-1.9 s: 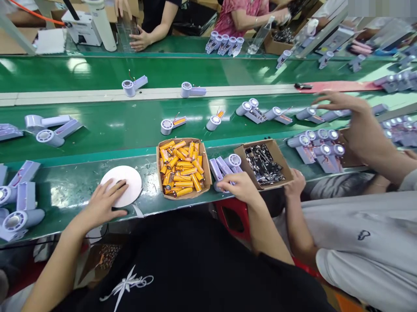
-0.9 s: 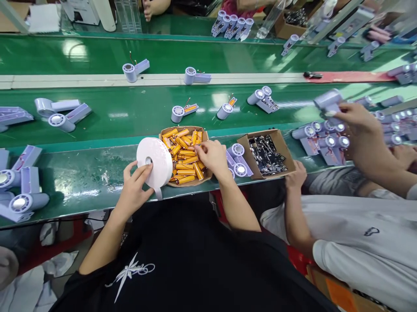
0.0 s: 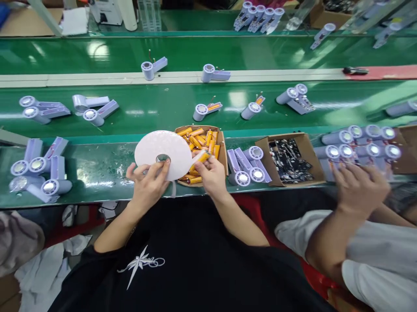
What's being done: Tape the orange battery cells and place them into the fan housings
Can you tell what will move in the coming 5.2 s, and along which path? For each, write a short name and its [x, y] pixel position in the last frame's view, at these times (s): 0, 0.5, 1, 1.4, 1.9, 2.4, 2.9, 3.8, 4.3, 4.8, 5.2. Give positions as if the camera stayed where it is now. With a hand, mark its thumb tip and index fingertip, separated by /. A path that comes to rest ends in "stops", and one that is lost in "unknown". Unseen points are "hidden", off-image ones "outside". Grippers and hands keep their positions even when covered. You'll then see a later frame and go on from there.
white tape roll: [163, 156] [138, 169] [138, 169] [138, 169] [138, 169] [138, 169] [133, 165] [149, 153] [150, 157] [146, 153] [138, 152]
lilac fan housing: [55, 180] [41, 173] [145, 119] [170, 113] [175, 115] [174, 112] [217, 108] stops
orange battery cell: [200, 159] [235, 152] [216, 135] [186, 103] [179, 116] [182, 116] [225, 111] stops
orange battery cell: hidden hidden hidden hidden hidden hidden [183, 134] [183, 155] [188, 151] [176, 186] [163, 188]
left hand: [166, 180]/[171, 163] [93, 173]/[78, 166] [146, 129]/[147, 129] [171, 117]/[169, 119] [176, 108]/[175, 111] [166, 124]/[166, 116] [136, 184]/[135, 171] [153, 174]/[155, 157] [159, 172]/[153, 158] [160, 169]/[148, 155] [157, 168]/[140, 154]
right hand: [192, 161]/[189, 156] [234, 152]/[241, 140] [213, 140]/[225, 128] [183, 114]/[182, 104] [179, 123]/[177, 118] [187, 124]/[182, 125] [183, 131]/[175, 130] [176, 162]/[177, 152] [183, 155]/[183, 145] [169, 200]/[168, 194] [163, 195]/[168, 191]

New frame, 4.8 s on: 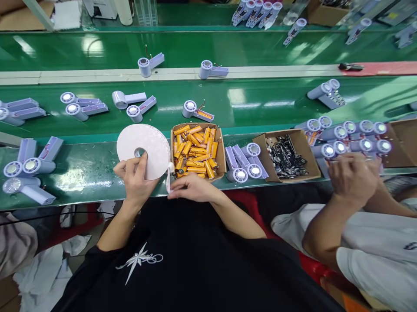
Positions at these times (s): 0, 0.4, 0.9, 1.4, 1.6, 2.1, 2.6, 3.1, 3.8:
white tape roll: [143, 152] [135, 150] [129, 146] [148, 159] [149, 158] [131, 164] stops
lilac fan housing: [140, 109] [140, 109] [140, 109] [140, 109] [140, 109] [140, 109] [167, 104] [172, 111] [175, 113]
orange battery cell: [175, 184] [162, 187] [188, 177] [193, 164] [191, 159] [248, 134] [218, 144] [197, 110] [182, 114]
left hand: [158, 168]/[146, 153] [155, 167]/[138, 152] [151, 165]/[132, 151] [157, 173]/[151, 162] [161, 173]/[153, 161] [144, 180]/[141, 162] [166, 116]/[165, 114] [171, 120]/[173, 121] [178, 110]/[180, 112]
right hand: [167, 198]/[167, 192] [161, 193]/[167, 190] [176, 179]/[177, 174] [184, 168]/[188, 160] [182, 164]/[190, 144] [237, 137]/[251, 123] [214, 148]/[223, 135] [195, 116]/[196, 101] [184, 119]/[179, 110]

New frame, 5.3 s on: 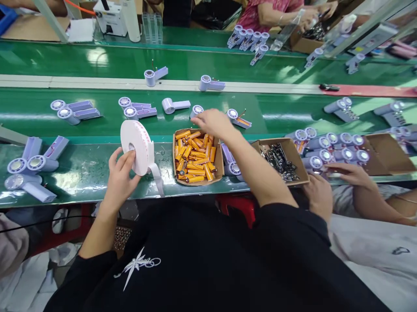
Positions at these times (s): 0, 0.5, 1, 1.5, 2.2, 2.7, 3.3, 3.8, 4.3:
white tape roll: [137, 147] [135, 143] [158, 151] [161, 154] [166, 164] [156, 162] stops
lilac fan housing: [175, 106] [175, 106] [175, 106] [175, 106] [175, 106] [175, 106] [208, 113] [211, 115] [212, 114]
orange battery cell: hidden hidden hidden [200, 149] [199, 149] [250, 157] [258, 189] [273, 125] [229, 108]
left hand: [142, 169]/[138, 151] [150, 162]/[137, 144] [156, 171]/[158, 154] [156, 174]/[162, 157] [176, 185]/[171, 167] [153, 142]/[153, 134] [190, 122]/[195, 118] [195, 119]/[204, 120] [203, 121]/[206, 120]

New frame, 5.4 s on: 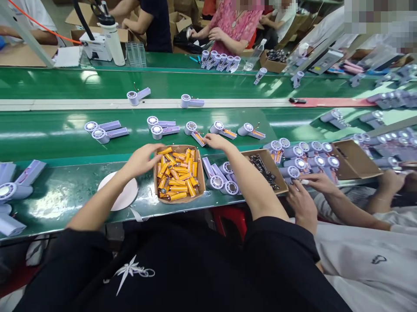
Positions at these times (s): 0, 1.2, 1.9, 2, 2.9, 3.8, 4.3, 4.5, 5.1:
white tape roll: [118, 191] hidden [142, 176] [136, 177] [117, 187] stops
lilac fan housing: [194, 133] [238, 125] stops
orange battery cell: [200, 139] [217, 139] stops
lilac fan housing: [164, 131] [164, 131] [164, 131] [164, 131] [190, 129] [190, 138] [193, 139] [193, 138] [199, 140]
orange battery cell: hidden [175, 173] [171, 176] [175, 172] [216, 188] [207, 134] [197, 138] [199, 139] [205, 140]
right hand: [204, 141]/[204, 143] [170, 177]/[171, 172] [161, 184]/[167, 178] [168, 174]/[171, 169] [218, 191]/[221, 173] [198, 138]/[201, 129] [195, 144]/[192, 136] [193, 144]/[192, 138] [199, 139]/[199, 139]

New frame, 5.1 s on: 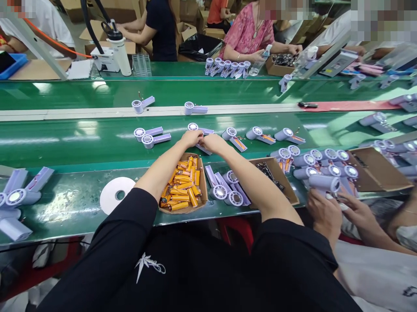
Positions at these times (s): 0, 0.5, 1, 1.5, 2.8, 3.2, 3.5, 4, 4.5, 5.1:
white tape roll: [119, 196] [119, 196] [119, 196] [119, 196] [119, 196] [119, 197] [124, 208] [126, 198] [137, 192] [138, 219]
lilac fan housing: [201, 146] [206, 147] [210, 145] [212, 145] [217, 138] [217, 140] [237, 140] stops
orange battery cell: [207, 146] [212, 147] [213, 144] [228, 140] [224, 144] [235, 144] [243, 144] stops
orange battery cell: hidden hidden hidden hidden hidden hidden hidden [173, 175] [169, 189] [203, 195]
left hand: [201, 138]/[201, 139] [205, 139]/[206, 140] [208, 138]/[209, 140] [212, 138]/[213, 139] [209, 152]/[213, 147] [121, 215]/[118, 200] [129, 224]/[124, 214] [134, 218]/[128, 201] [137, 208]/[143, 195] [142, 231]/[139, 214]
right hand: [202, 144]/[201, 145] [214, 147]/[212, 146] [209, 148]/[209, 141] [223, 142]/[223, 135] [220, 145]/[218, 144] [211, 145]/[213, 144] [148, 254]/[148, 239] [175, 182]/[168, 175] [165, 187]/[170, 193] [199, 196]/[199, 183]

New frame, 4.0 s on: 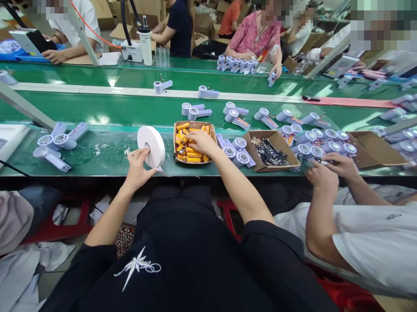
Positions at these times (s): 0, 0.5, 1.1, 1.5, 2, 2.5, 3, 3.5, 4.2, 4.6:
white tape roll: [150, 146] [159, 143] [158, 167] [134, 157] stops
orange battery cell: [188, 140] [188, 138] [218, 138] [248, 161] [238, 171] [224, 163] [226, 173] [224, 175] [212, 170] [208, 150]
lilac fan housing: [235, 109] [235, 109] [235, 109] [235, 109] [251, 105] [210, 94] [193, 97] [171, 100] [100, 107] [173, 115]
lilac fan housing: [192, 108] [192, 108] [192, 108] [192, 108] [192, 108] [192, 108] [182, 106] [172, 104] [103, 135] hidden
lilac fan housing: [198, 114] [198, 114] [198, 114] [198, 114] [198, 114] [198, 114] [185, 115] [169, 118] [112, 144] [112, 144]
left hand: [154, 169]/[151, 151] [157, 160]/[164, 148] [161, 178]/[159, 164] [172, 138]/[173, 131] [241, 113]/[248, 110] [205, 106]/[204, 105] unknown
right hand: [189, 145]/[183, 140] [185, 135]/[188, 142] [215, 134]/[214, 133] [251, 158]/[254, 156] [239, 167]/[239, 168] [226, 159]/[223, 160] [228, 171]/[226, 169] [226, 173]/[228, 170] [211, 169]/[214, 163] [207, 152]/[209, 146]

